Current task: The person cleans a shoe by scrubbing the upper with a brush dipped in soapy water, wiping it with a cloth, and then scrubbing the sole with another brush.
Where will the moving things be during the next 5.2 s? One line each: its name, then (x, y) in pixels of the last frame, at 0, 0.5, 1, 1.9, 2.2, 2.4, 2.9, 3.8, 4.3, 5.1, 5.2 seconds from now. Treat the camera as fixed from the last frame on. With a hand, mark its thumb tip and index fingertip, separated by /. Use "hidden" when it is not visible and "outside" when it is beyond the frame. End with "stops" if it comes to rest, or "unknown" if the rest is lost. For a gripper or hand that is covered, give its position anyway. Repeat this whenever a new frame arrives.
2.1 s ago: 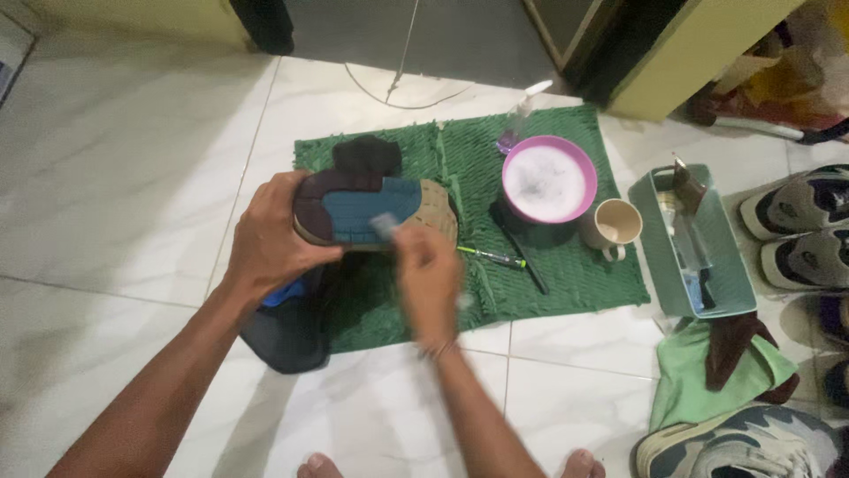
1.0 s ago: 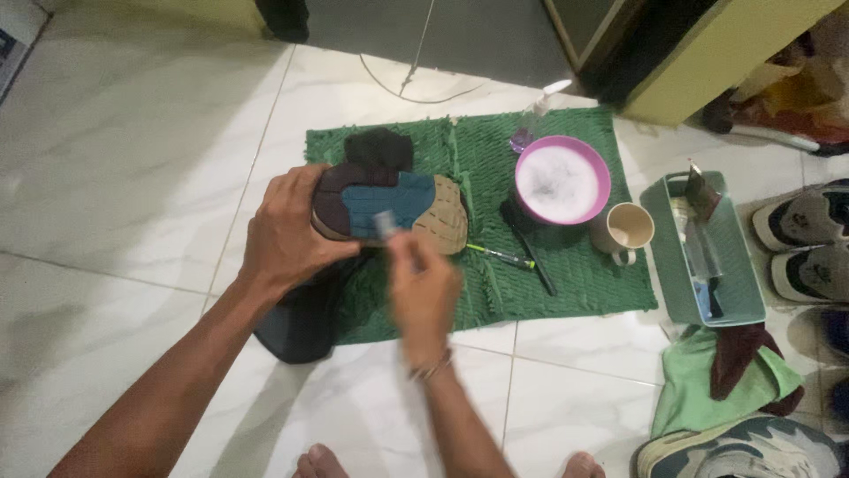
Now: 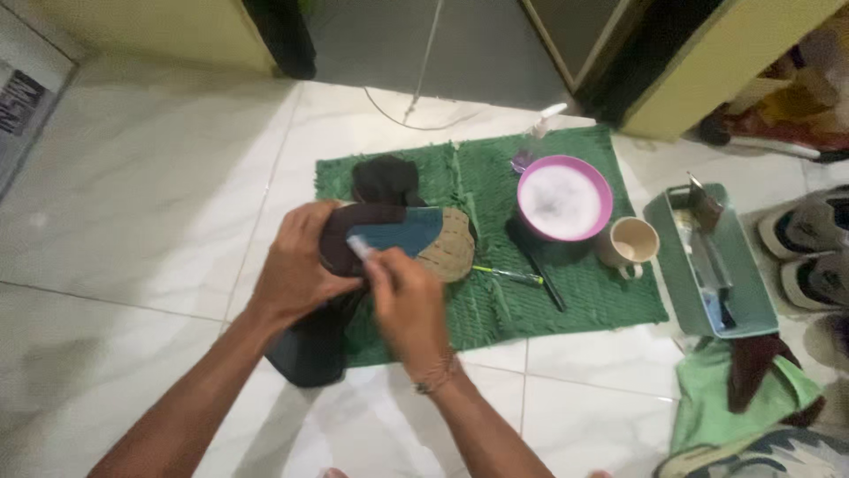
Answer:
gray and teal sneaker: (395, 239) (385, 241) (374, 272) (379, 269) (381, 268) (376, 269) (379, 267) (378, 272) (372, 267) (376, 224) (376, 225)
small white brush with black bristles: (375, 263) (451, 227) (457, 211) (484, 211) (477, 206) (481, 208) (458, 218) (464, 198) (462, 224) (453, 229) (409, 229)
left hand: (362, 278)/(336, 206) (358, 282)/(335, 206) (336, 290)/(343, 204) (322, 283)/(338, 201) (325, 278)/(338, 204) (321, 284)/(337, 204) (326, 278)/(338, 207) (321, 282)/(340, 204) (317, 278)/(331, 206) (329, 268)/(330, 202) (331, 271)/(331, 202)
right hand: (377, 271)/(379, 269) (448, 217)/(441, 216) (435, 218)/(417, 224) (466, 215)/(450, 216) (458, 214)/(443, 223) (461, 216)/(445, 220) (437, 250)/(425, 244) (439, 232)/(432, 240) (450, 238)/(437, 232) (443, 235)/(441, 224) (430, 237)/(429, 223)

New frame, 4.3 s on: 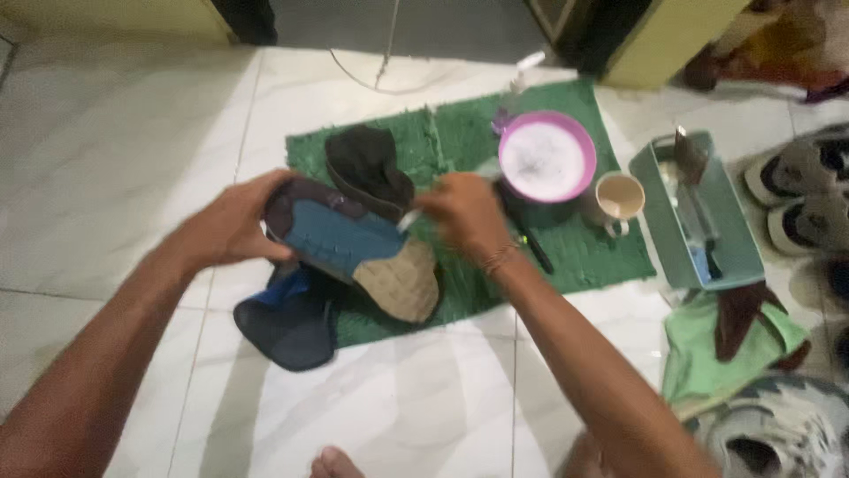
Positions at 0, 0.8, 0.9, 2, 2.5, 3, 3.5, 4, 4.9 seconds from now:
gray and teal sneaker: (354, 247) (354, 202) (353, 202) (360, 190) (364, 180) (365, 182) (360, 193) (340, 228) (346, 203)
small white brush with black bristles: (444, 197) (435, 202) (390, 204) (347, 232) (354, 227) (416, 214) (412, 186) (447, 218) (406, 164)
left hand: (298, 261)/(306, 186) (310, 250)/(302, 181) (311, 254)/(302, 180) (364, 230)/(295, 160) (368, 216)/(299, 142) (339, 223)/(298, 145) (345, 237)/(304, 156) (301, 284)/(258, 209) (365, 254)/(323, 182)
right hand: (433, 211)/(419, 207) (424, 208)/(422, 197) (411, 211)/(409, 197) (360, 246)/(355, 225) (353, 232)/(353, 208) (404, 222)/(401, 208) (408, 188)/(402, 180) (447, 222)/(448, 213) (395, 179)/(390, 167)

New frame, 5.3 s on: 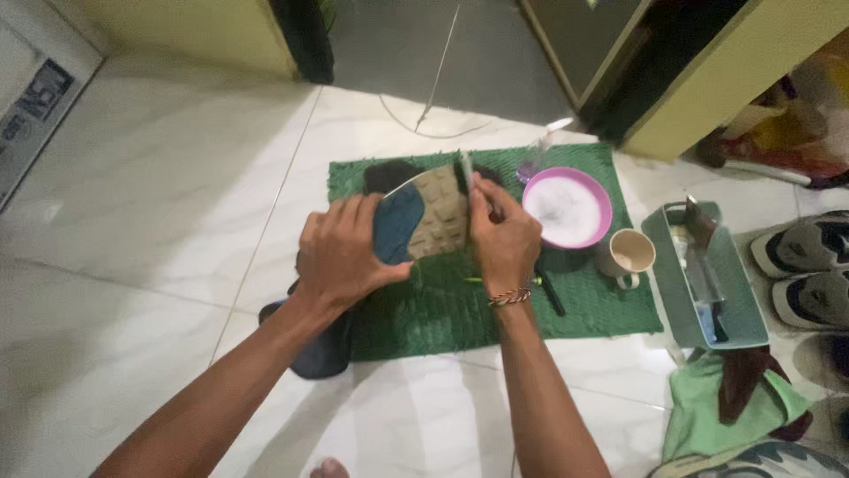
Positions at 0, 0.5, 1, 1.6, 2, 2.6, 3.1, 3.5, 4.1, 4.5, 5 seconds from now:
gray and teal sneaker: (398, 223) (405, 208) (403, 207) (401, 248) (398, 235) (403, 220) (373, 208) (365, 198) (401, 202) (359, 191) (350, 171)
small white brush with black bristles: (471, 183) (564, 163) (547, 173) (460, 181) (467, 160) (486, 159) (457, 191) (451, 258) (487, 198) (476, 182) (432, 218)
left hand: (408, 272)/(374, 204) (411, 260)/(364, 203) (408, 259)/(356, 204) (414, 279)/(345, 221) (416, 242)/(393, 189) (423, 236)/(401, 195) (370, 201)/(351, 182) (316, 224)/(316, 177) (388, 183)/(380, 169) (328, 125)/(340, 135) (223, 122)/(250, 172)
right hand: (460, 195)/(461, 196) (567, 179)/(563, 173) (543, 168)/(546, 182) (437, 186)/(430, 200) (485, 161)/(476, 167) (490, 149)/(488, 153) (459, 190)/(461, 189) (497, 210)/(460, 226) (436, 205)/(461, 187) (464, 189)/(469, 181) (432, 219)/(428, 211)

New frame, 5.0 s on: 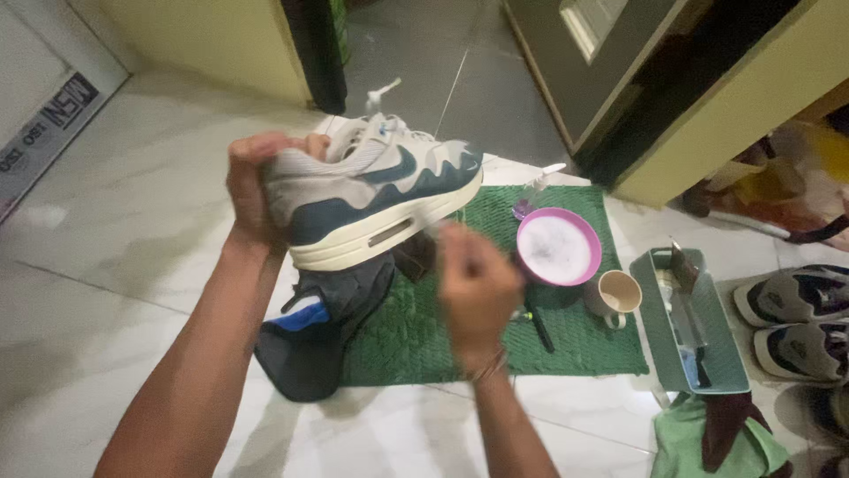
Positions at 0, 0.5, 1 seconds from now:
small white brush with black bristles: (444, 239) (387, 258) (452, 279)
left hand: (262, 138)/(280, 184) (281, 132)/(309, 182) (302, 154)/(327, 161)
right hand: (445, 239)/(441, 232) (405, 257)/(404, 243) (469, 264)/(483, 270)

